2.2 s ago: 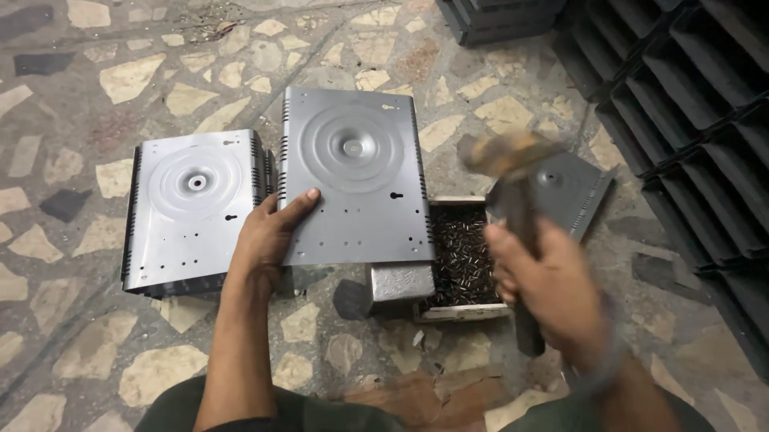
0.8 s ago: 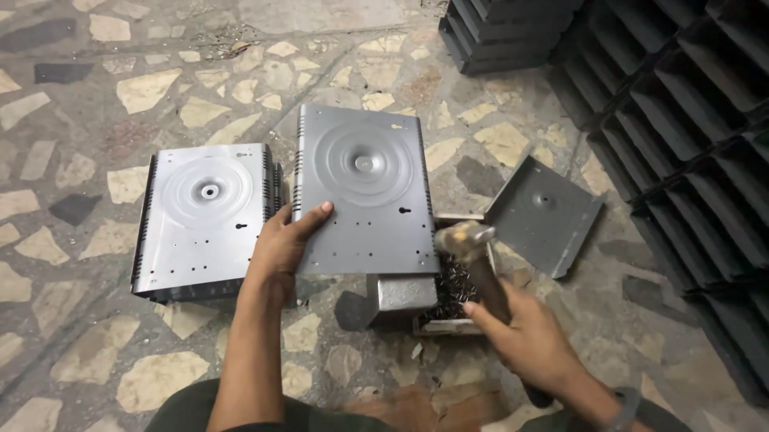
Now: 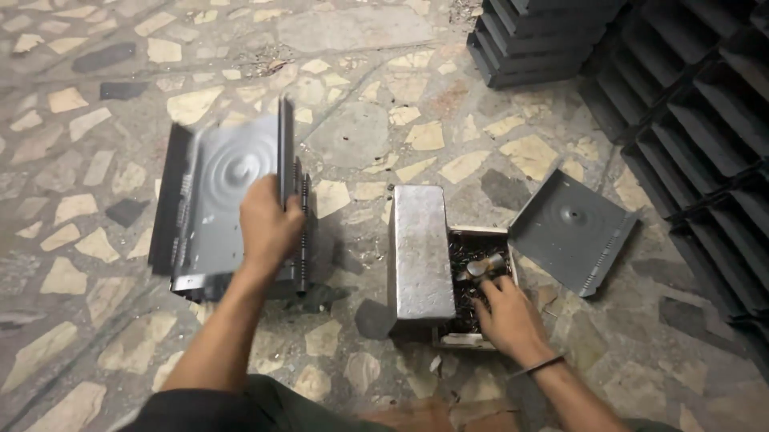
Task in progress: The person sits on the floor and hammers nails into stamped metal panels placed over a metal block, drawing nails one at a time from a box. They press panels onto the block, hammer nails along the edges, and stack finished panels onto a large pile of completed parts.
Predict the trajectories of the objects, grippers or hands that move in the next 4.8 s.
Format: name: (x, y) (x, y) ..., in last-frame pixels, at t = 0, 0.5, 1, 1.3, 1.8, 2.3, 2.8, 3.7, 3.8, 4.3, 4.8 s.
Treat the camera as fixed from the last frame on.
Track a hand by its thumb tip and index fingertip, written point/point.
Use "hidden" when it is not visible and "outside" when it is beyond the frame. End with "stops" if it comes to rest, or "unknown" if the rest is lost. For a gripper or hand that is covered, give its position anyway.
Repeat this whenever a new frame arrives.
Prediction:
hammer: (495, 286) (502, 257) stops
stamped grey metal panel: (228, 194) (228, 218) stops
small dark nail: hidden hidden hidden hidden hidden (416, 245) (416, 250) (415, 258) (415, 258) (415, 259) (419, 264)
left hand: (295, 192)/(281, 186) (291, 221)/(285, 211) (340, 212)/(315, 184) (417, 248)/(412, 218) (439, 269)/(446, 251) (418, 248)/(414, 239) (414, 237)/(414, 227) (415, 267)/(416, 251) (414, 267)/(416, 252) (413, 269)/(417, 255) (423, 290)/(405, 217)
right hand: (475, 301)/(483, 286) (460, 318)/(465, 301) (463, 316)/(462, 296) (473, 288)/(472, 273) (455, 264)/(456, 249) (443, 265)/(444, 257) (441, 268)/(443, 253) (442, 271)/(445, 243) (441, 270)/(444, 243) (440, 268)/(446, 241) (522, 214)/(526, 224)

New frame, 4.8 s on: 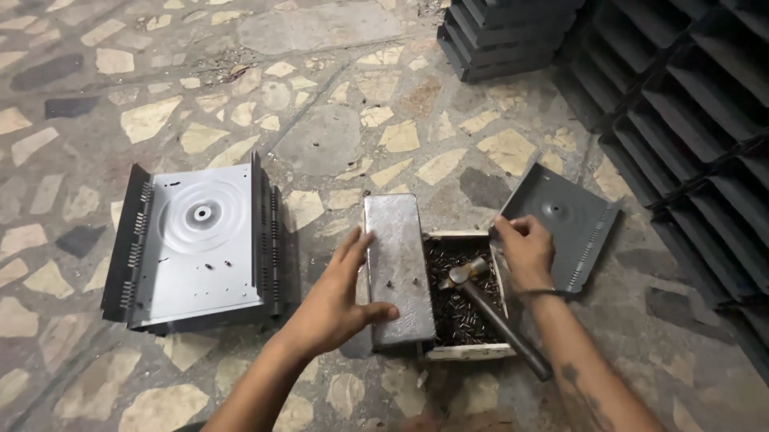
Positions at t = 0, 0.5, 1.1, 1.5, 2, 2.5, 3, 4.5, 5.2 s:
stamped grey metal panel: (559, 226) (562, 220) (568, 217) (448, 120) (410, 247) stops
left hand: (396, 312)/(373, 233) (401, 305)/(336, 232) (400, 310)/(335, 216) (327, 203)/(332, 173) (373, 274)/(353, 248) (376, 265)/(351, 244) (376, 265)/(356, 245) (373, 268)/(354, 251) (373, 269)/(360, 254)
right hand: (496, 217)/(501, 226) (500, 219)/(509, 219) (537, 242)/(541, 240) (576, 209)/(563, 175) (475, 255)/(470, 270) stops

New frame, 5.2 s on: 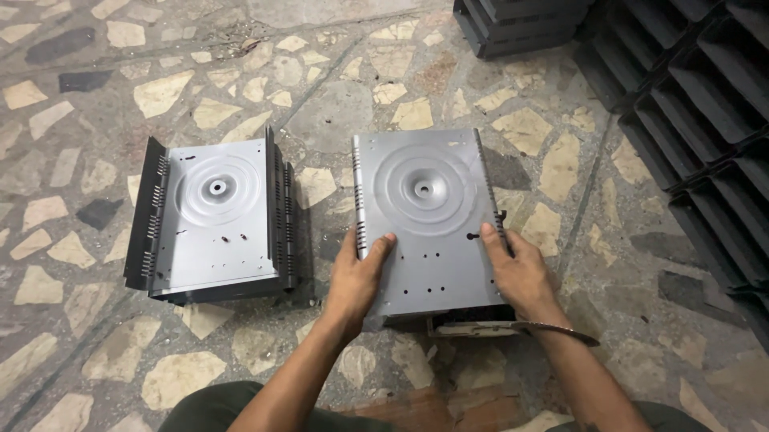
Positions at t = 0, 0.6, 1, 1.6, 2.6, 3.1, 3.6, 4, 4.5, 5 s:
hammer: hidden hidden (535, 251) (499, 287) (421, 309) (412, 308) (520, 275) (526, 300) stops
stamped grey metal panel: (425, 220) (427, 220) (428, 221) (431, 213) (428, 211) (428, 211) (400, 225) (397, 220) (366, 180) (367, 179)
left hand: (389, 237)/(375, 223) (384, 227)/(366, 220) (387, 228)/(370, 219) (390, 224)/(369, 216) (367, 217)/(359, 212) (367, 218)/(363, 213) (343, 212)/(349, 225) (349, 215)/(351, 243) (331, 199)/(332, 217) (331, 198)/(335, 218)
right hand: (486, 227)/(482, 244) (509, 279)/(511, 276) (513, 255)/(521, 277) (481, 305)/(499, 311) (462, 289)/(470, 266) (469, 295)/(482, 302) (519, 265)/(535, 273) (473, 297)/(475, 287) (464, 264)/(469, 255) (447, 263)/(449, 241)

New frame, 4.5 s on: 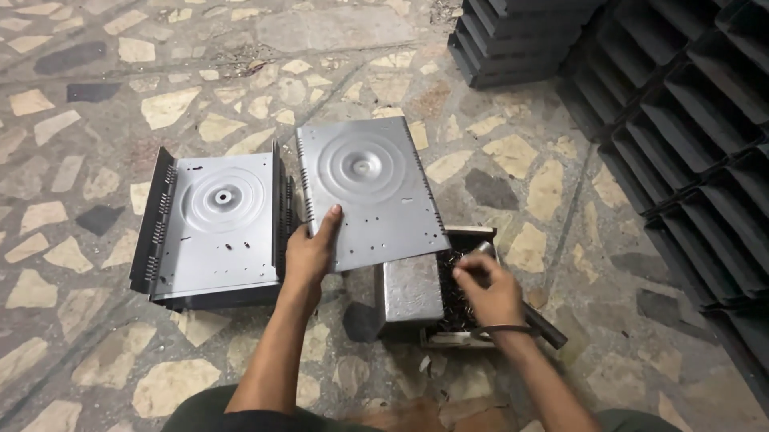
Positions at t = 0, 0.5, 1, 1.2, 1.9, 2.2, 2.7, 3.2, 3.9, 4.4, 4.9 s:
hammer: (526, 312) (526, 312) (526, 312) (526, 312) (526, 312) (514, 289) (580, 224) (535, 260) (505, 284) (512, 276) (512, 276)
stamped grey metal panel: (370, 192) (372, 191) (382, 200) (384, 198) (390, 198) (391, 198) (392, 198) (386, 201) stops
left hand: (336, 208)/(334, 227) (336, 207)/(337, 227) (339, 213)/(332, 226) (344, 215)/(336, 221) (351, 213)/(341, 217) (351, 216)/(337, 221) (353, 214)/(346, 224) (350, 218)/(339, 224) (347, 218)/(342, 227) (334, 216)/(341, 233) (376, 290)/(382, 289)
right hand: (459, 278)/(464, 270) (445, 274)/(447, 254) (461, 267)/(444, 265) (457, 271)/(448, 266) (459, 273)/(447, 267) (487, 284)/(503, 270) (527, 268)/(532, 303) (545, 376)/(557, 393) (508, 315)/(524, 314) (443, 240)/(433, 244) (440, 240)/(433, 245)

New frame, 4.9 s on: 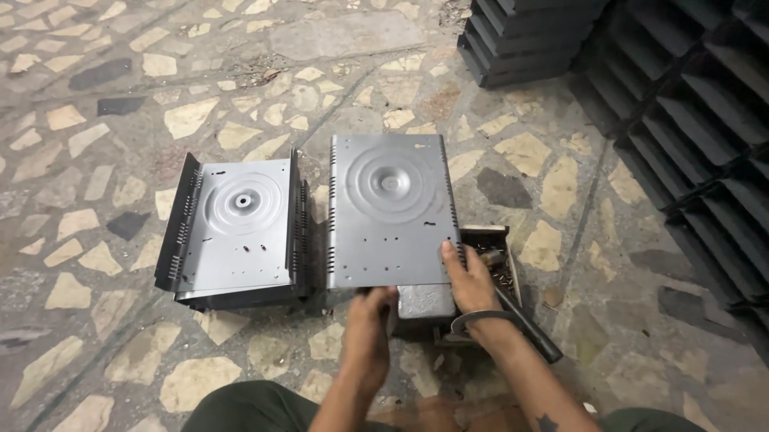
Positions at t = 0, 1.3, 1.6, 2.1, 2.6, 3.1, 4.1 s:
stamped grey metal panel: (392, 210) (228, 218) (222, 219) (243, 215) stops
left hand: (386, 297)/(392, 296) (185, 266)/(210, 258) (177, 269)/(201, 260) (280, 299)/(303, 305) (426, 272)/(424, 263) (460, 290)/(463, 266) (417, 260)/(417, 245)
right hand: (448, 246)/(442, 251) (382, 275)/(387, 260) (392, 275)/(394, 261) (466, 302)/(465, 300) (483, 291)/(482, 287) (472, 285)/(466, 287) (457, 276)/(453, 266)

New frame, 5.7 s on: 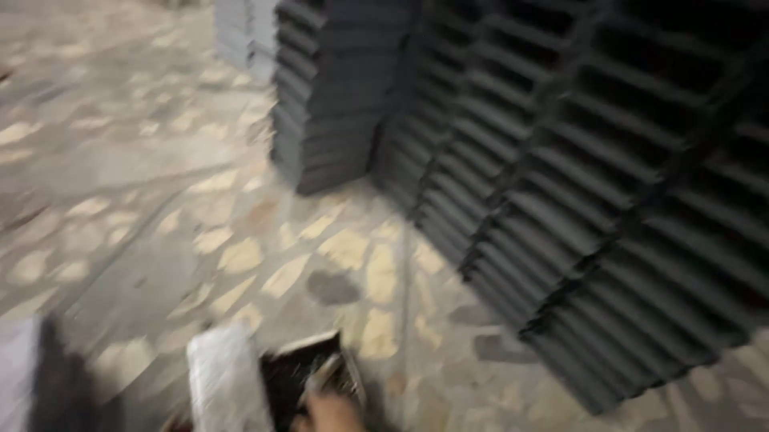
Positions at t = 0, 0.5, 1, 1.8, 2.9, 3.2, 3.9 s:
small stack of grey metal panels: hidden outside outside outside outside outside (618, 59)
right hand: (305, 410)/(311, 393) outside outside/(729, 2) outside outside outside (630, 227)/(630, 218)

